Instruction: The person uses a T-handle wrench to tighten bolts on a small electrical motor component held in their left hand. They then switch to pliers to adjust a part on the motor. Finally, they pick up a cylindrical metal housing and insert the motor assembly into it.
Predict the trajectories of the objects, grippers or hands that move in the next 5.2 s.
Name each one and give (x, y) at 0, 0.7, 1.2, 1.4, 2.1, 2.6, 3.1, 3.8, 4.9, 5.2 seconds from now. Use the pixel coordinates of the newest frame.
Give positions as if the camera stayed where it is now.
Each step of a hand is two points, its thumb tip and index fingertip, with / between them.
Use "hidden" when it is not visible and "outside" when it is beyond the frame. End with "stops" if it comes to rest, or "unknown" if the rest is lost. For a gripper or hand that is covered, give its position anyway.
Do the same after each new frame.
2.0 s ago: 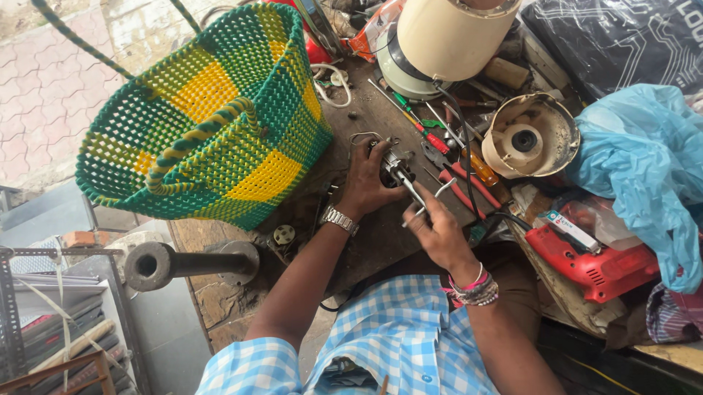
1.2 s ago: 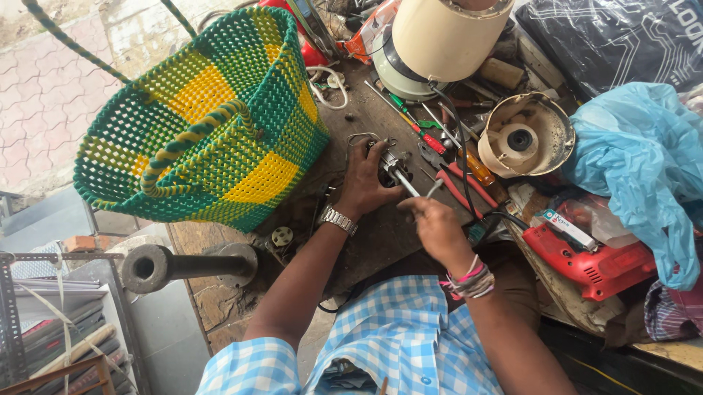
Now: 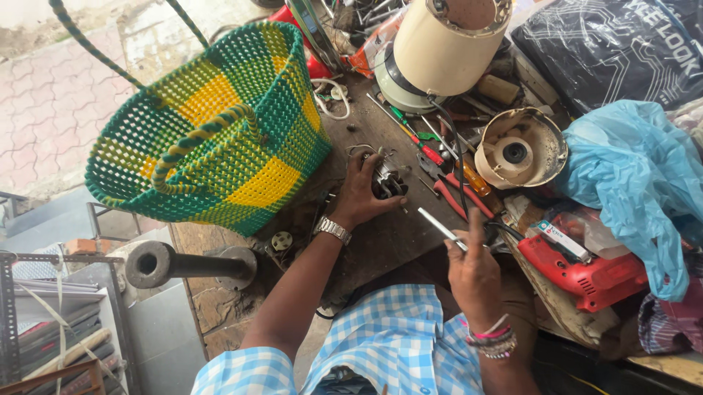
steel T-handle socket wrench: (443, 229) (436, 242) (419, 230) (415, 225) (406, 195) (403, 191) (398, 186) (407, 185) (404, 183) (411, 185)
small electric motor: (384, 179) (386, 178) (387, 177) (388, 177) (386, 174) (385, 174) (384, 171) (389, 167) (390, 167) (387, 162)
left hand: (403, 203)/(380, 154) (404, 202)/(383, 154) (404, 202)/(382, 154) (405, 202)/(382, 153) (400, 199)/(384, 153) (400, 199)/(393, 160) (399, 199)/(392, 158) (405, 191)/(400, 156) (403, 194)/(402, 160) (403, 178)/(399, 159)
right hand: (449, 242)/(475, 212) (447, 246)/(440, 243) (434, 238)/(428, 229) (425, 232)/(426, 223) (415, 208)/(418, 201) (407, 208)/(409, 190) (402, 197)/(404, 185) (406, 186)/(412, 176) (403, 192)/(409, 175) (393, 193)/(416, 162)

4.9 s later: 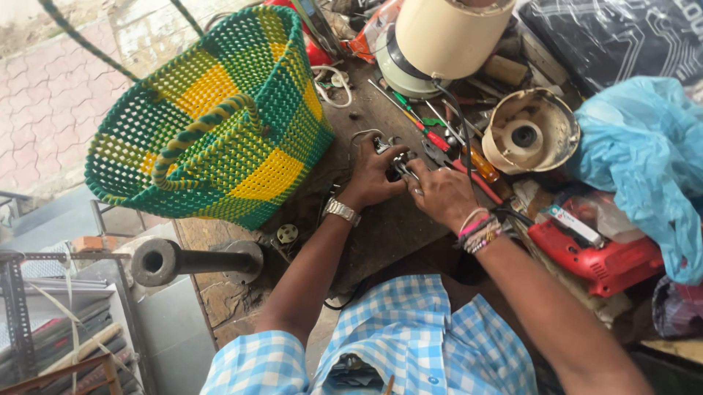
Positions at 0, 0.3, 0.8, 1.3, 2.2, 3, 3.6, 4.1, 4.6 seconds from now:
steel T-handle socket wrench: (409, 173) (416, 176) (419, 188) (419, 190) (417, 189) (418, 192) stops
red-handled pliers: (464, 172) (464, 172) (464, 172) (461, 170) (439, 173) (472, 114) (490, 251) (457, 213) (460, 212)
left hand: (408, 185)/(406, 148) (408, 168)/(403, 147) (404, 165)/(402, 151) stops
right hand: (408, 182)/(413, 164) (397, 184)/(420, 150) (417, 224)/(457, 161) (452, 194)/(454, 178) (446, 194)/(459, 176) (462, 148)/(465, 138) (530, 255)/(518, 232) (493, 218)/(489, 197) (496, 218)/(490, 202)

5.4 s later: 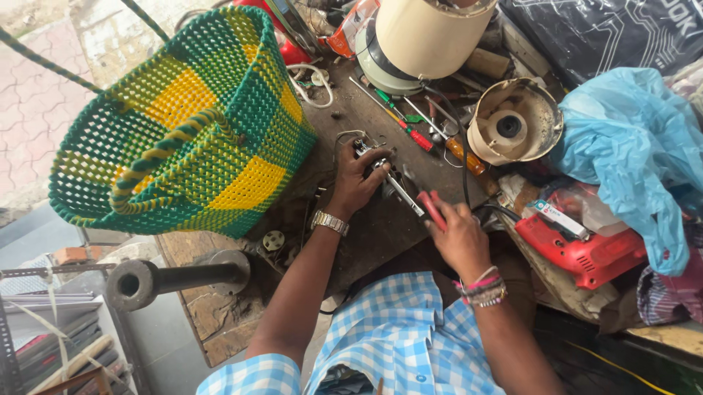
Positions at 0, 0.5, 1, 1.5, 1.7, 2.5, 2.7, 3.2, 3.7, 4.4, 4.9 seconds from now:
red-handled pliers: (429, 206) (436, 188) (427, 166) stops
right hand: (428, 224)/(437, 204) (435, 218)/(444, 193) (412, 221)/(428, 200) (412, 208)/(414, 203) (411, 207)/(412, 204) (404, 208)/(413, 204) (410, 208)/(413, 202) (404, 205)/(412, 190) (393, 190)/(405, 177) (411, 180)/(410, 164) (404, 207)/(407, 165)

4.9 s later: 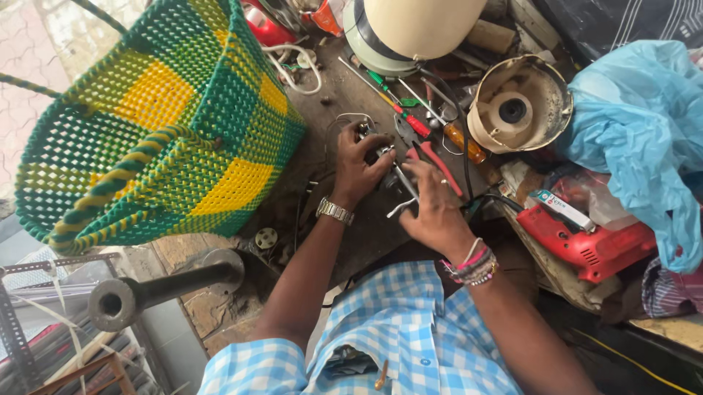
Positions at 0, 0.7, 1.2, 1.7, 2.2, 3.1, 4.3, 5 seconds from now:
left hand: (392, 155)/(386, 140) (388, 157)/(381, 141) (387, 159)/(383, 140) (385, 159)/(381, 140) (385, 159)/(380, 140) (393, 190)/(382, 141) (393, 185)/(383, 142) (394, 183)/(382, 140)
right hand: (405, 207)/(407, 163) (406, 201)/(405, 190) (404, 197)/(409, 187) (414, 195)/(413, 179) (419, 207)/(402, 179) (417, 183)/(415, 187) (419, 189)/(420, 176) (446, 190)/(411, 206)

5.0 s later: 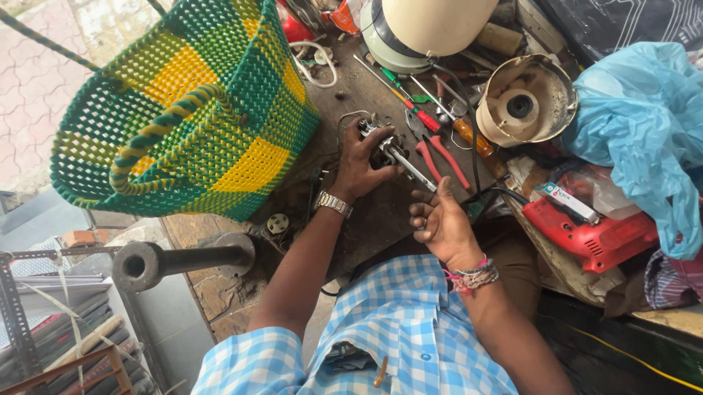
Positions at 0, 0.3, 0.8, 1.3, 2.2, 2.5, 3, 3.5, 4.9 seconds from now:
right hand: (451, 180)/(416, 197) (441, 172)/(422, 183) (421, 176)/(423, 174) (417, 198)/(417, 181) (453, 187)/(444, 188) (439, 170)/(419, 178) (419, 198)/(434, 162) (415, 191)/(422, 163) (419, 189)/(422, 165)

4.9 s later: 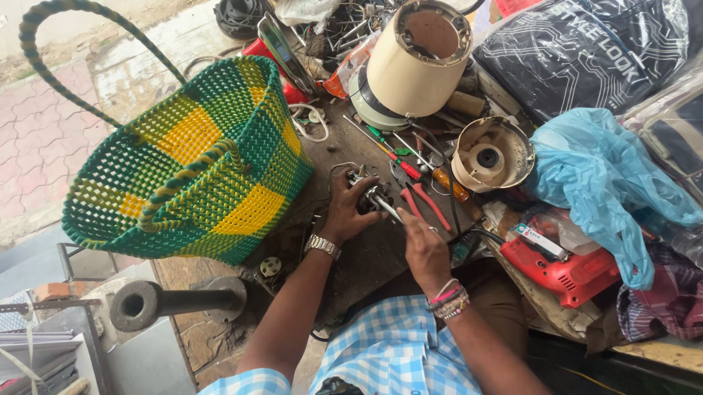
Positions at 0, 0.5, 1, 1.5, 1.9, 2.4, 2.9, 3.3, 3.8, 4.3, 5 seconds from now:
right hand: (403, 227)/(405, 206) (427, 217)/(402, 230) (398, 234)/(405, 220) (399, 230)/(402, 216) (412, 233)/(424, 215) (424, 224)/(410, 225) (401, 229)/(413, 215) (399, 228)/(397, 231) (403, 241)/(410, 216) (407, 231)/(424, 222) (423, 228)/(411, 225)

